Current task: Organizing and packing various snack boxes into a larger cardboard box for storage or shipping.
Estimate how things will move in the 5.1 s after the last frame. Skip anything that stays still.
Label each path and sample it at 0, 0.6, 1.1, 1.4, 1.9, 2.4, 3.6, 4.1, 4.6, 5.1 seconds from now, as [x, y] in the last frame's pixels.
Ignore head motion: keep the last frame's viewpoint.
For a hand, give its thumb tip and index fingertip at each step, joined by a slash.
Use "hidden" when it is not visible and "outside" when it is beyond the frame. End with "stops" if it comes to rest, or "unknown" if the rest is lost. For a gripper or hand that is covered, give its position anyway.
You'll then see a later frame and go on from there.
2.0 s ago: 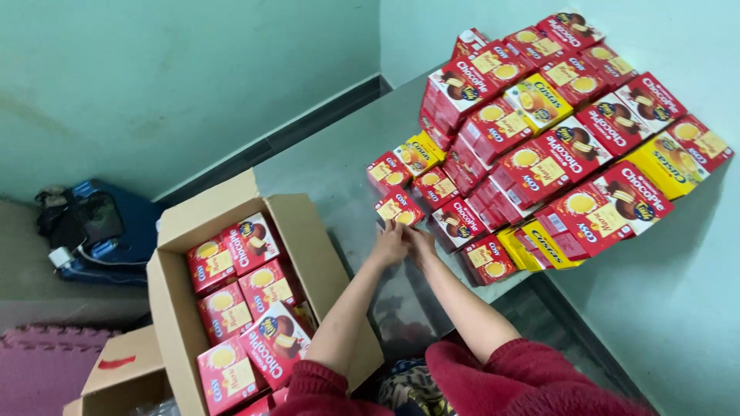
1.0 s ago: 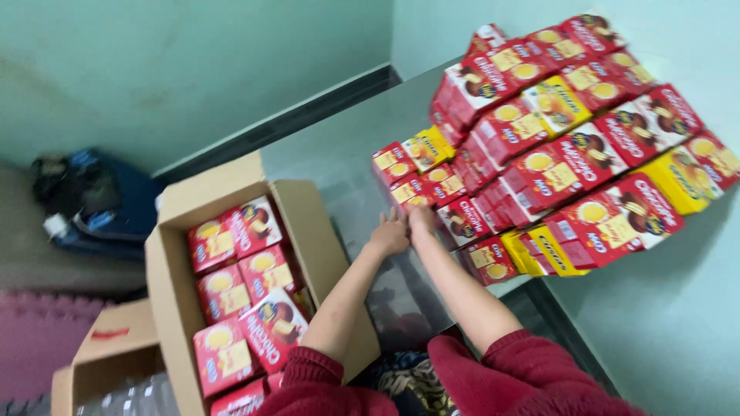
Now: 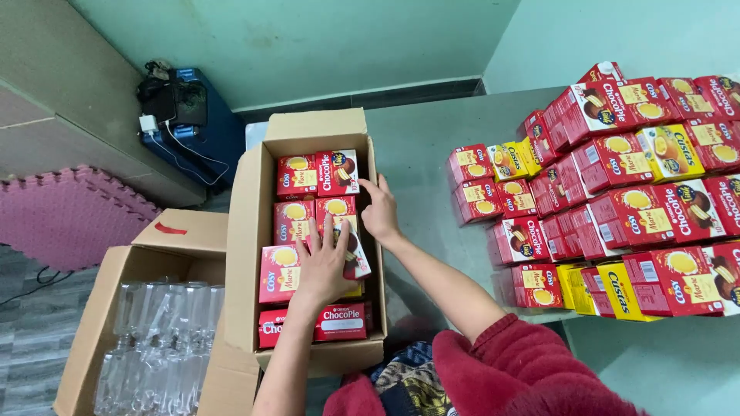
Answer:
red ChocoPie box: [347, 254] [351, 182] [351, 181] [365, 177] [426, 169] [475, 233] [486, 240] stops
red Cosy Marie biscuit box: [281, 274] [281, 274] [281, 274] [281, 274] [281, 274] [281, 274] [281, 274] [281, 274] [303, 216] [326, 182]
open cardboard carton of snack boxes: [314, 240] [329, 195] stops
left hand: [359, 288]/[347, 222] [374, 216]/[336, 163] [366, 213]/[326, 157] [370, 201]/[333, 160] [400, 199]/[376, 157] [474, 218]/[467, 195] [504, 245]/[494, 214] [403, 189]/[393, 166] [285, 209]/[269, 189] [316, 202]/[280, 188]
right hand: [372, 209]/[356, 181] [382, 148]/[369, 123] [372, 163]/[354, 155] [391, 139]/[380, 145] [447, 176]/[453, 140] [472, 245]/[481, 228] [490, 248]/[487, 245] [422, 206]/[437, 179] [322, 246]/[301, 188] [320, 219]/[349, 161]

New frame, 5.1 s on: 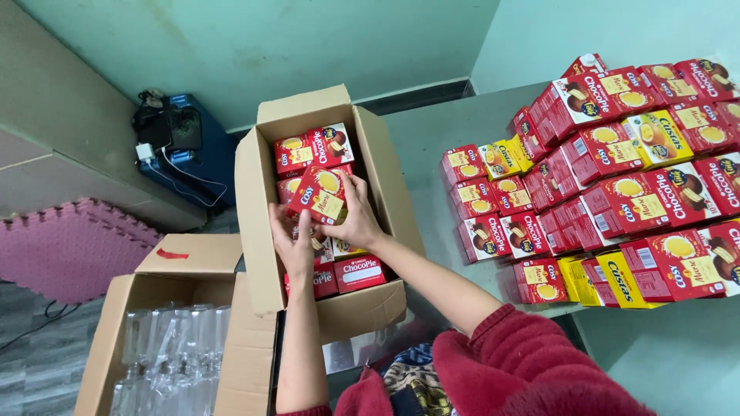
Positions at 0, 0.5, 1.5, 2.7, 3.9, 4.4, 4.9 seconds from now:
red Cosy Marie biscuit box: [320, 193] [323, 204] [513, 279] [514, 282] [499, 284] stops
red ChocoPie box with loose end flap: [320, 281] [320, 281] [320, 281] [320, 281] [313, 261] [319, 214] [313, 213]
left hand: [310, 214]/[274, 202] [307, 212]/[276, 199] [500, 289]/[494, 246] [509, 274]/[499, 229] [300, 251]/[288, 229] [308, 229]/[284, 212] [308, 236]/[271, 211]
right hand: [316, 230]/[341, 170] [337, 204]/[349, 175] [512, 286]/[526, 280] [504, 273]/[517, 275] [317, 273]/[304, 243] [339, 203]/[340, 190] [331, 219]/[337, 188]

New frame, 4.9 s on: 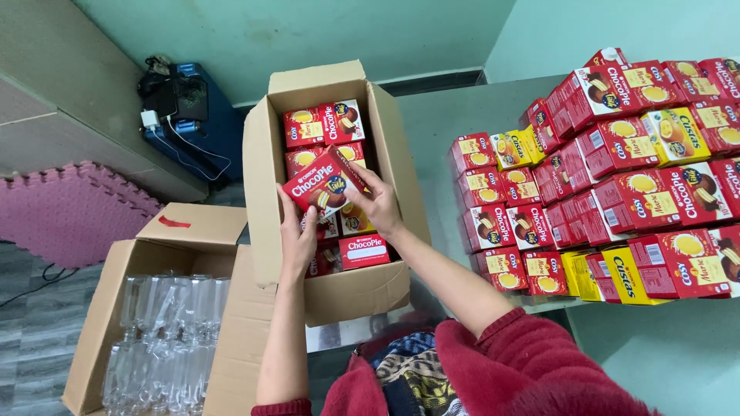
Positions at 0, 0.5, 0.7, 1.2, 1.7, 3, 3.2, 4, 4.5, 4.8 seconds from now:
red ChocoPie box with loose end flap: [324, 184] [336, 194] [336, 192] [339, 184] [345, 193] [343, 182] [346, 180] [346, 183] stops
left hand: [316, 210]/[279, 182] [372, 223]/[303, 167] [361, 219]/[296, 170] [323, 210]/[303, 182] [324, 213]/[344, 208] [349, 210]/[336, 195] [355, 213]/[335, 186] [346, 208]/[330, 186] [328, 201]/[322, 195] [325, 198]/[323, 195]
right hand: [340, 194]/[348, 163] [341, 201]/[345, 168] [341, 207]/[346, 168] [353, 189]/[355, 169] [363, 188]/[355, 176] [370, 177]/[364, 179] [357, 189]/[363, 165] [363, 195]/[360, 167] [366, 199]/[354, 170] [349, 202]/[354, 161]

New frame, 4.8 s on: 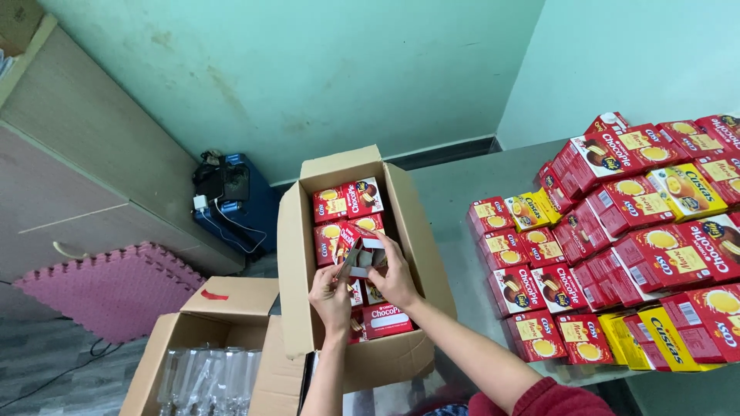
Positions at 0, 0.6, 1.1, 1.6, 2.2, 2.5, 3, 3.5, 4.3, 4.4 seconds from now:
red ChocoPie box with loose end flap: [361, 252] [367, 255] [356, 245] [356, 252] [364, 242] [450, 207] [537, 237] [540, 223] [532, 215] [532, 215]
left hand: [348, 265]/[345, 263] [352, 276]/[347, 258] [349, 261]/[340, 253] [352, 271]/[352, 255] [377, 279]/[361, 248] [443, 250]/[430, 214] [549, 265]/[517, 233] [551, 252]/[525, 226] [436, 260]/[431, 229] [400, 265]/[391, 237]
right hand: [369, 268]/[372, 231] [367, 270]/[367, 264] [360, 269]/[359, 253] [366, 255]/[375, 228] [358, 257]/[386, 229] [455, 214]/[463, 206] [540, 243]/[543, 252] [541, 235]/[545, 255] [462, 221]/[475, 212] [426, 232]/[437, 215]

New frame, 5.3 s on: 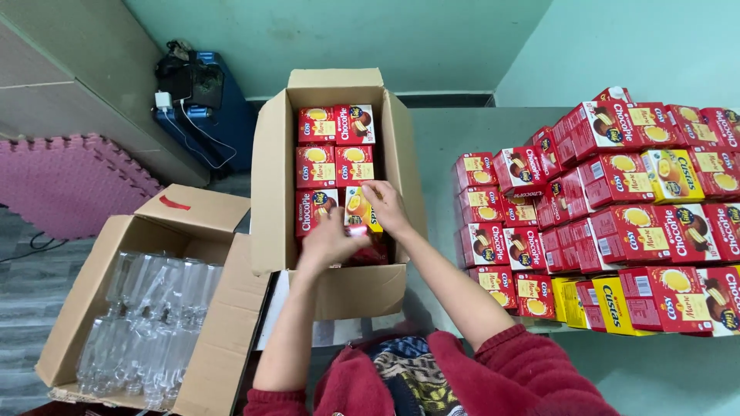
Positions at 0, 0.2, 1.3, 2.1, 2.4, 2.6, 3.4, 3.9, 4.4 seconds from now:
red ChocoPie box: [353, 235] [335, 218] [356, 198] [486, 182] [522, 218] [529, 223] [531, 214] stops
left hand: [375, 242]/[343, 215] [329, 212]/[309, 180] [343, 208]/[333, 177] [472, 211]/[459, 179] [506, 243]/[507, 223] [523, 254]/[518, 237] [507, 237]/[512, 222] [371, 203]/[351, 176] [359, 202]/[345, 203]
right hand: [362, 186]/[359, 184] [365, 181]/[356, 182] [378, 184]/[385, 160] [481, 200]/[514, 181] [527, 227]/[552, 225] [537, 234]/[551, 238] [519, 225]/[541, 230] [401, 189]/[414, 160] [360, 194]/[377, 179]

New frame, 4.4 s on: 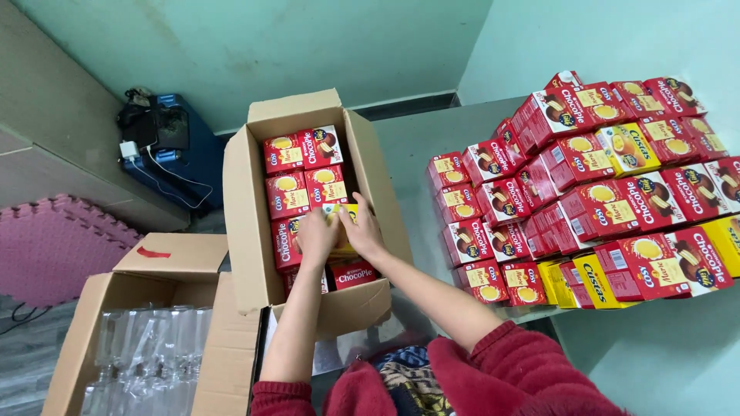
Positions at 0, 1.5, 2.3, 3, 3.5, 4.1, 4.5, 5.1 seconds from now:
yellow Custas box: [341, 225] [410, 172] [516, 246] stops
red ChocoPie box: [288, 242] [288, 242] [288, 242] [288, 242] [288, 242] [293, 236] [298, 236] [329, 212]
left hand: [339, 216]/[326, 220] [391, 185]/[375, 150] [508, 265]/[491, 230] [471, 243]/[477, 215] [311, 227]/[291, 207] [300, 234]/[272, 220] [284, 235]/[265, 218] [303, 211]/[293, 177]
right hand: [338, 208]/[352, 191] [421, 191]/[453, 167] [517, 260]/[549, 261] [475, 233]/[504, 210] [326, 233]/[336, 195] [314, 242]/[320, 232] [304, 249]/[309, 241] [339, 217]/[355, 206]

